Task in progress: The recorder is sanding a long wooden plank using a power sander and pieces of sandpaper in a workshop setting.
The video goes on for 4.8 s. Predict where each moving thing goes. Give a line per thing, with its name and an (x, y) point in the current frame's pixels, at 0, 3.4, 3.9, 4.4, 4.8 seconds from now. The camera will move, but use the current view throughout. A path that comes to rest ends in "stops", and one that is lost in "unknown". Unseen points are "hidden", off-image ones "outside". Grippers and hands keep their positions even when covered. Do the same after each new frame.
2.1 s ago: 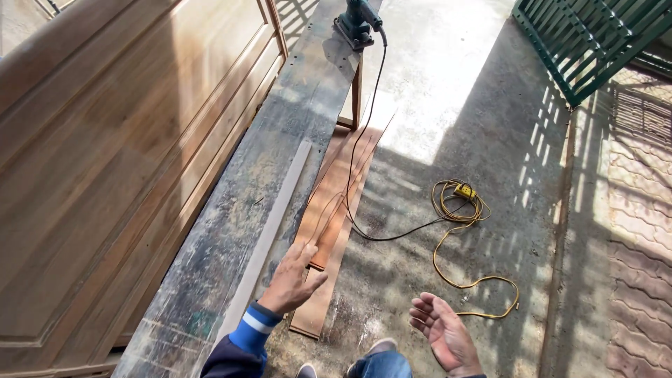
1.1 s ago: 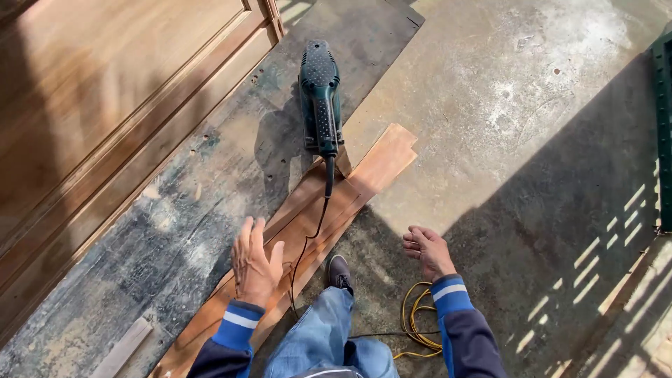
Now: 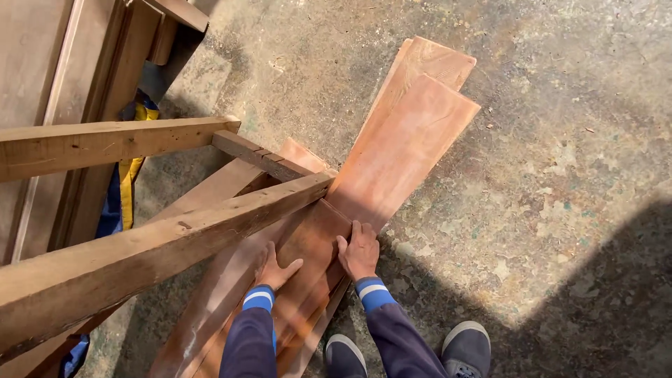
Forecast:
reddish wooden plank with white spots: (284, 305) outside outside outside outside

